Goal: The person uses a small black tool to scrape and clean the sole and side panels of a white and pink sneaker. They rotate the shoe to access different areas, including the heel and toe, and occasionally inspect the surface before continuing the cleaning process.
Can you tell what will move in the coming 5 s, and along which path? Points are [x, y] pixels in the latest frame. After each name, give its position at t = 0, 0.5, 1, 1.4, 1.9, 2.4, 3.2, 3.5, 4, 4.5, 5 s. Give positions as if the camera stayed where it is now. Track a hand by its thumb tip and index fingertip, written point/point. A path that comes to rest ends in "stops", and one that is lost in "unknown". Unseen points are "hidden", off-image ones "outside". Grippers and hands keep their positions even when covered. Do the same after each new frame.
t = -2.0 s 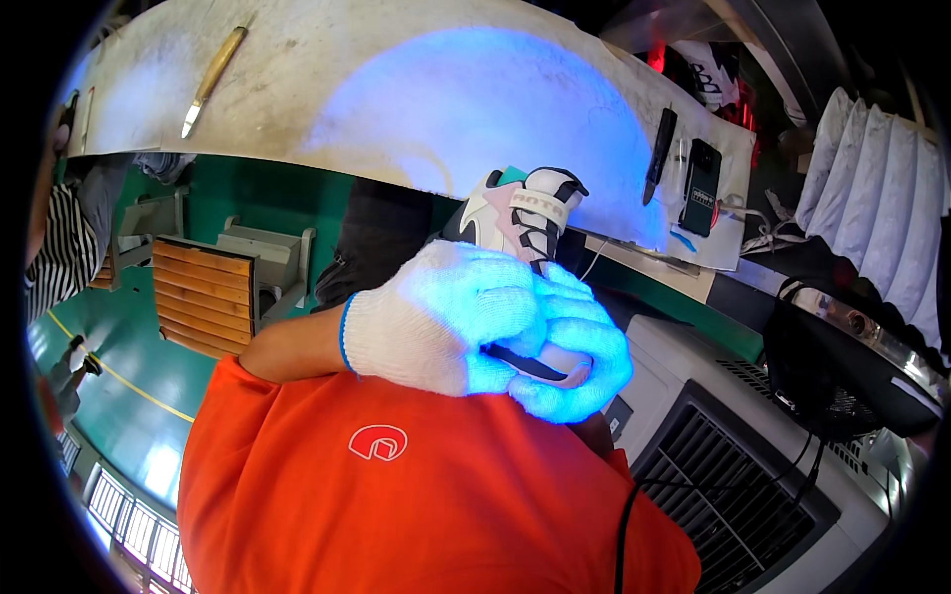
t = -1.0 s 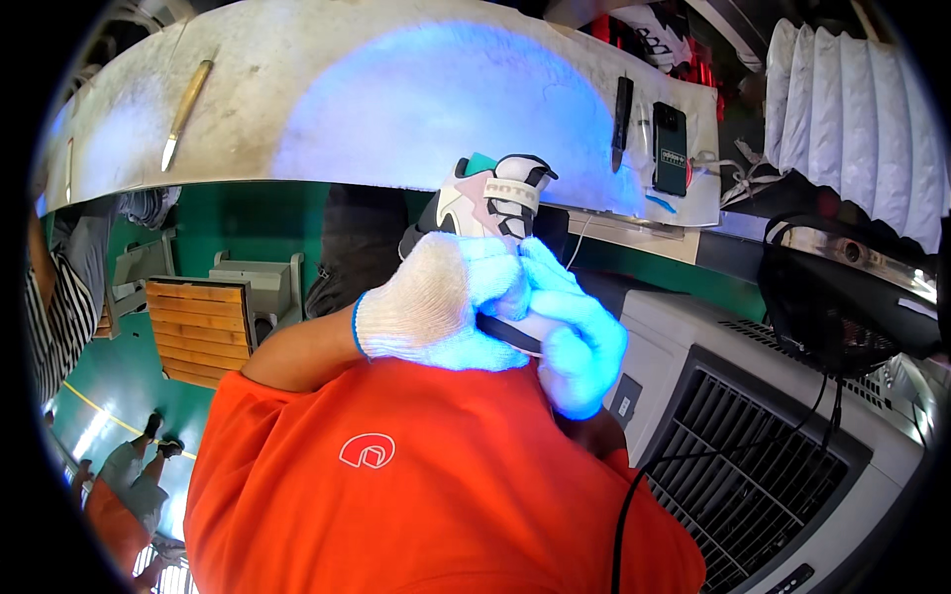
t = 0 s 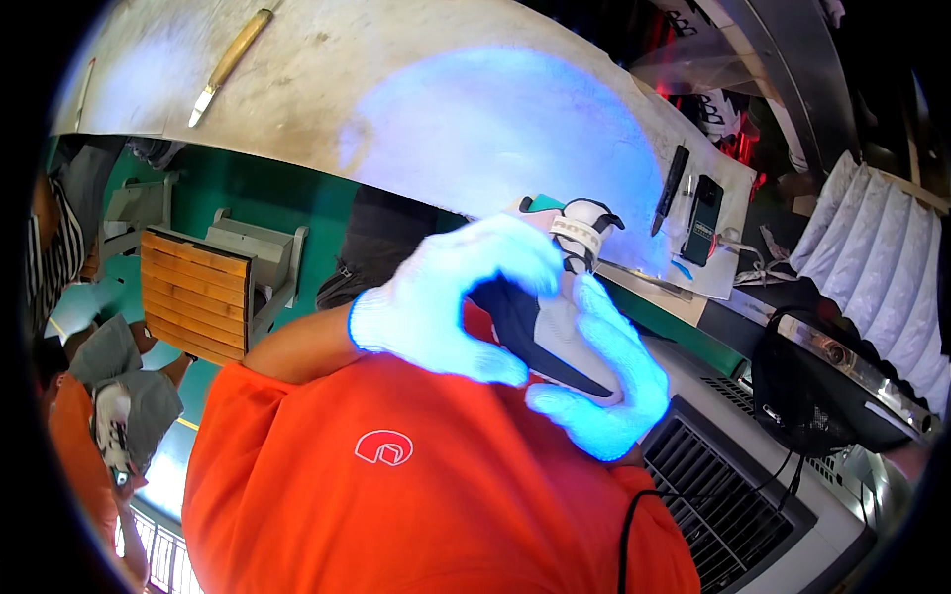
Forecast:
white, pink and black sneaker: [542, 297] [547, 276] [569, 260] [542, 208] [524, 212] [528, 210] [525, 201] [517, 197] stops
left hand: [517, 367]/[539, 293] [529, 369]/[537, 343] [579, 329]/[609, 285] [560, 279]/[580, 241] [476, 276]/[462, 225] [501, 254]/[519, 234] [514, 261]/[527, 242] [518, 253]/[528, 233] [524, 254]/[538, 219] [536, 244]/[552, 196] [477, 177]/[519, 117]
right hand: [521, 412]/[572, 314] [534, 382]/[579, 337] [584, 355]/[595, 319] [547, 285]/[579, 227] [546, 273]/[576, 216] [544, 279]/[571, 216] [547, 269]/[565, 247] [542, 266]/[571, 248] [557, 256]/[569, 207] [548, 217]/[568, 181] [609, 183]/[592, 175]

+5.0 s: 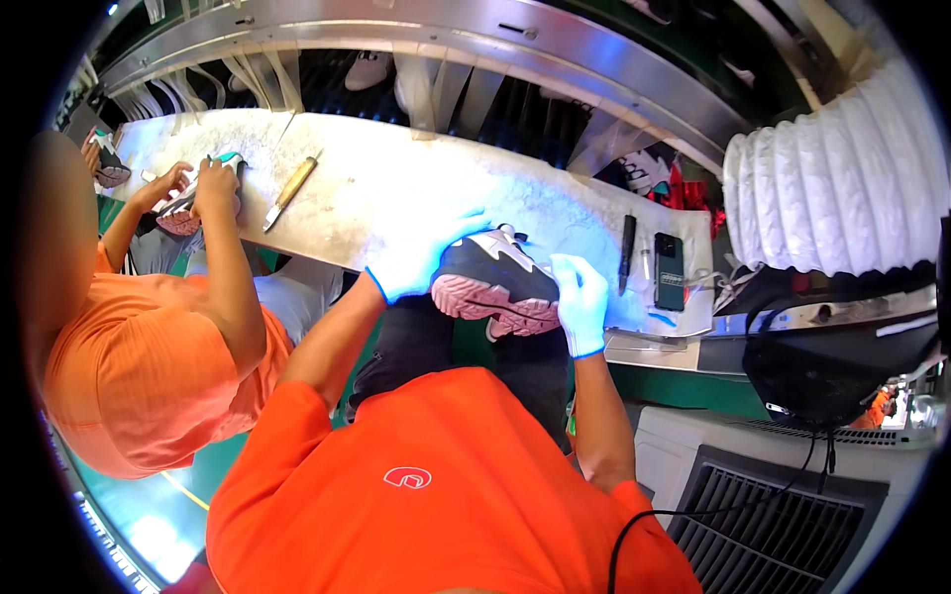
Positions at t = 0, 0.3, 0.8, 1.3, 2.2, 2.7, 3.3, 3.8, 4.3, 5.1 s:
white, pink and black sneaker: [498, 279] [549, 260] [564, 246] [575, 243] [566, 254] [477, 359] [482, 359] [481, 350] stops
left hand: [464, 266]/[483, 219] [537, 291]/[552, 221] [560, 253]/[561, 184] [566, 260]/[557, 196] [541, 312]/[530, 233] [467, 407]/[450, 350] [469, 409]/[468, 382] [467, 395]/[465, 370] [467, 392]/[455, 366] [468, 393]/[479, 316]
right hand: [566, 257]/[558, 258] [592, 231]/[543, 215] [637, 262]/[607, 197] [640, 268]/[604, 196] [579, 289]/[599, 256] [483, 406]/[488, 371] [488, 415]/[493, 381] [473, 403]/[489, 371] [474, 399]/[487, 367] [466, 385]/[513, 312]

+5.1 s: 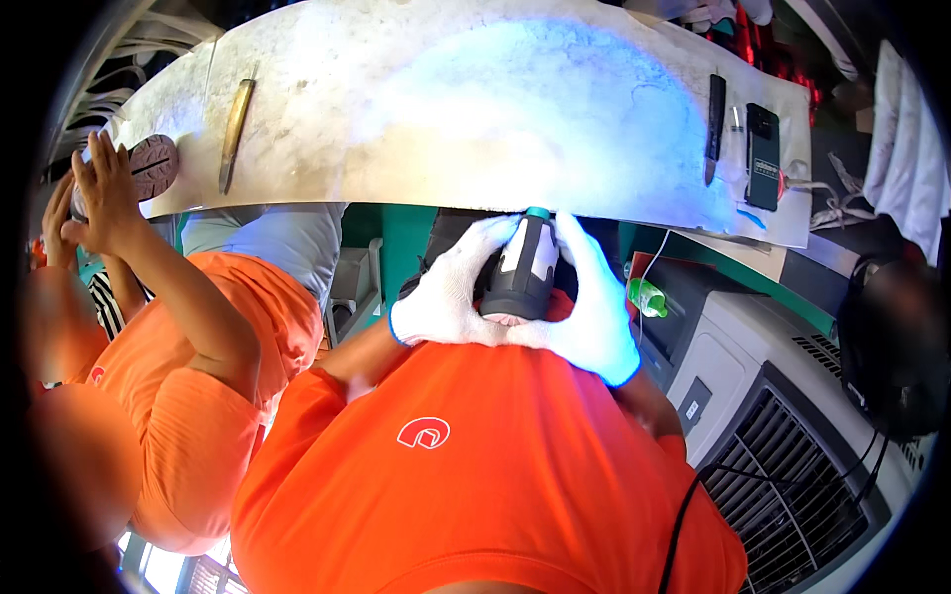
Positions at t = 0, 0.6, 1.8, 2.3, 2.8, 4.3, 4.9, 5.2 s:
white, pink and black sneaker: [523, 270] [608, 252] [539, 227] [523, 223] [550, 246] [578, 276] [460, 244] [414, 217]
black-handled scraping knife: [713, 129] [713, 129] [717, 127] [685, 116] [711, 245] [695, 312] [660, 175] [584, 219]
left hand: [515, 331]/[517, 223] [596, 335]/[631, 204] [542, 336]/[474, 141] [550, 326]/[463, 135] [571, 338]/[522, 164] [598, 349]/[587, 231] [478, 346]/[363, 165] [425, 313]/[335, 174]
right hand: [510, 325]/[564, 217] [565, 352]/[687, 191] [682, 122]/[716, 109] [671, 93]/[672, 98] [793, 128]/[774, 135] [815, 221]/[793, 268] [712, 82]/[668, 105] [654, 113]/[592, 132]

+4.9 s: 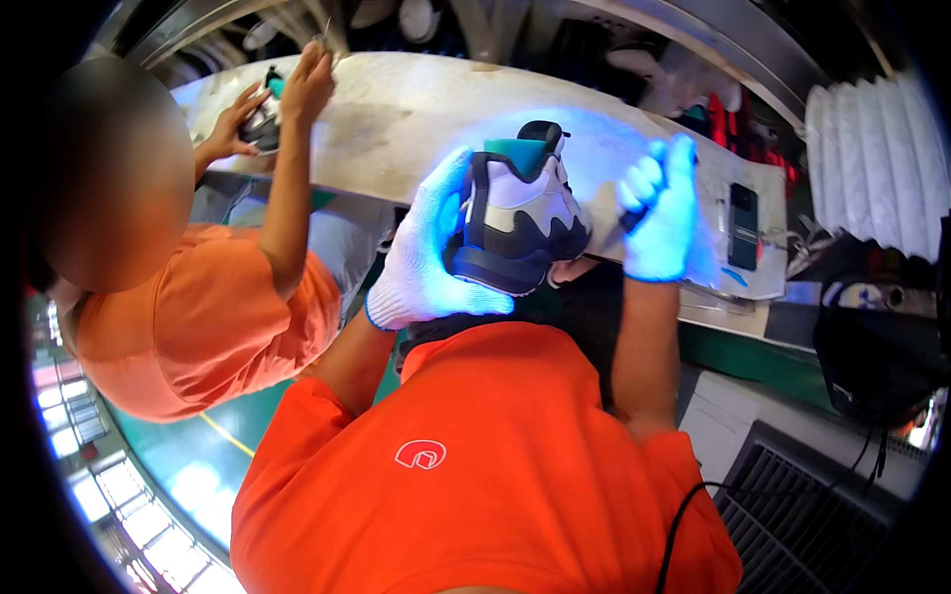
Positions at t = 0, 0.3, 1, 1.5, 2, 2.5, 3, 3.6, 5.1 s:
white, pink and black sneaker: [517, 215] [482, 207] [483, 195] [483, 194] [471, 193] [496, 187] [530, 179] [566, 201] [581, 206]
black-handled scraping knife: [648, 200] [597, 220] [541, 173] [563, 163] [539, 162] [615, 156] [644, 221] [656, 218] [678, 202]
left hand: [508, 307]/[471, 150] [466, 289]/[440, 162] [497, 268]/[462, 161] [483, 260]/[453, 156] [469, 232]/[444, 171] [463, 200]/[455, 156] [595, 221]/[600, 187] [525, 236]/[546, 156] [579, 254]/[619, 179]
right hand: [683, 142]/[655, 158] [643, 157]/[606, 171] [602, 103]/[572, 128] [569, 109]/[556, 141] [526, 99]/[526, 127] [585, 125]/[591, 138] [636, 182]/[633, 186] [627, 184]/[630, 199] [728, 174]/[688, 192]

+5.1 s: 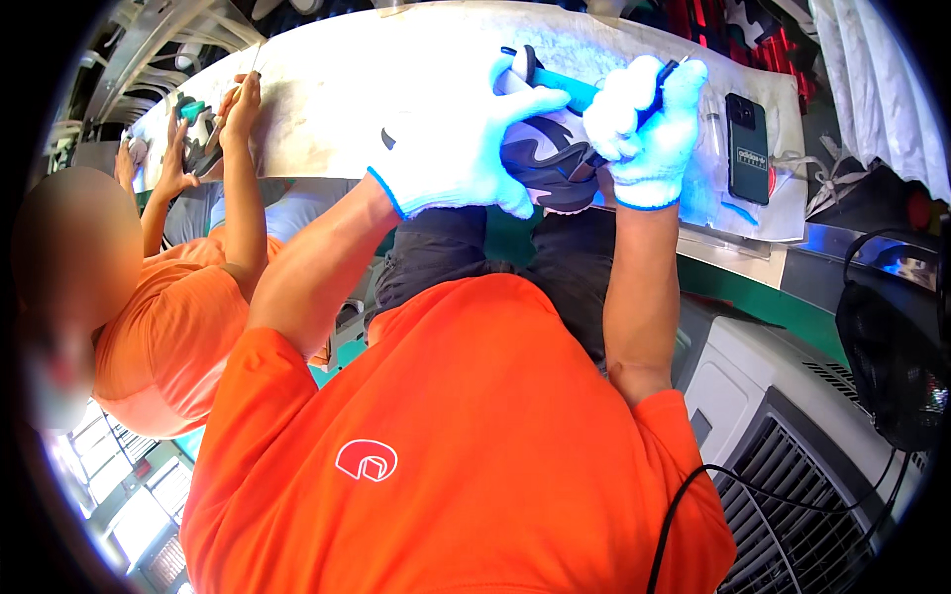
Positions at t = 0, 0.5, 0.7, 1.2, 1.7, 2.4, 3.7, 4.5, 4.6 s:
white, pink and black sneaker: [513, 141] [522, 139] [519, 147] [514, 145] [517, 148] [513, 148] [509, 165] [517, 159] [516, 161]
black-handled scraping knife: [632, 119] [630, 189] [667, 188] [633, 170] [642, 188] [637, 175] [660, 143] stops
left hand: [521, 200]/[558, 99] [516, 211]/[558, 94] [518, 210]/[537, 73] [531, 212]/[541, 75] [531, 210]/[528, 76] [548, 200]/[525, 77] [511, 237]/[525, 115] [503, 234]/[525, 95] [515, 236]/[532, 94]
right hand: [710, 74]/[648, 103] [597, 193]/[628, 151] [738, 147]/[679, 123] [703, 143]/[650, 146] [711, 161]/[677, 182] [688, 121]/[647, 130] [560, 232]/[565, 166] [575, 223]/[566, 182] [577, 219]/[567, 183]

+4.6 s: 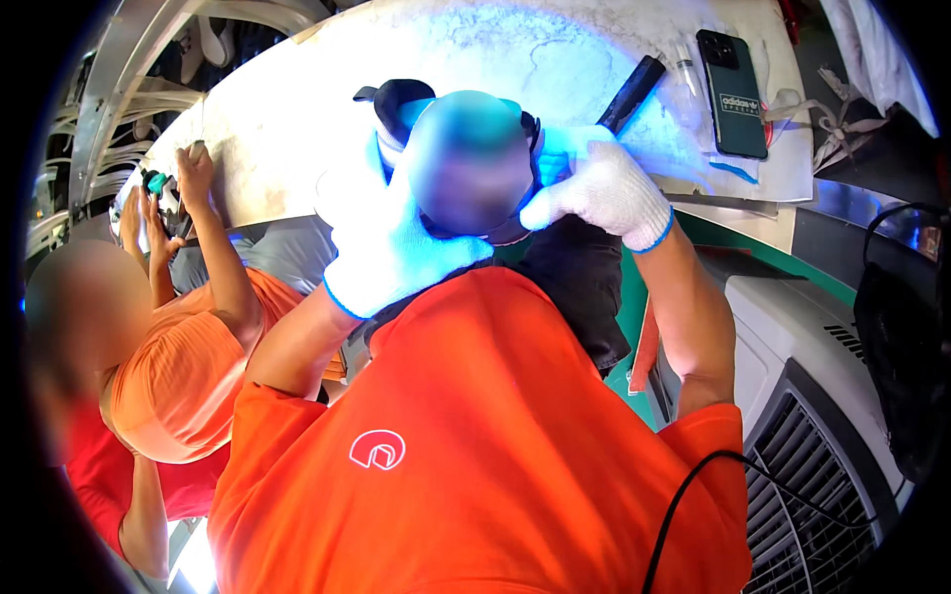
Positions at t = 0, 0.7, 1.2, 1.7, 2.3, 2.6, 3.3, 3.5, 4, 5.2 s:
white, pink and black sneaker: [449, 171] [430, 157] [412, 154] [418, 151] [427, 154] [428, 175] [434, 193] [429, 200] [411, 209] [386, 187]
black-handled scraping knife: [621, 107] [621, 107] [621, 107] [603, 103] [528, 169] [536, 170] [550, 175] [540, 173] [518, 182] [460, 64]
left hand: [472, 246]/[435, 100] [459, 235]/[409, 96] [461, 217]/[385, 88] [454, 206]/[367, 77] [469, 211]/[384, 82] [482, 222]/[415, 132] [416, 212]/[364, 135] [421, 225]/[380, 163] [405, 269]/[392, 198] [428, 274]/[413, 210]
right hand: [532, 219]/[517, 178] [503, 218]/[489, 172] [453, 197]/[472, 126] [583, 99]/[599, 64] [527, 89]/[519, 103] [540, 115]/[533, 128] [550, 105]/[527, 111] [528, 106]/[515, 116] [505, 116]/[487, 124] [430, 92]/[440, 58]

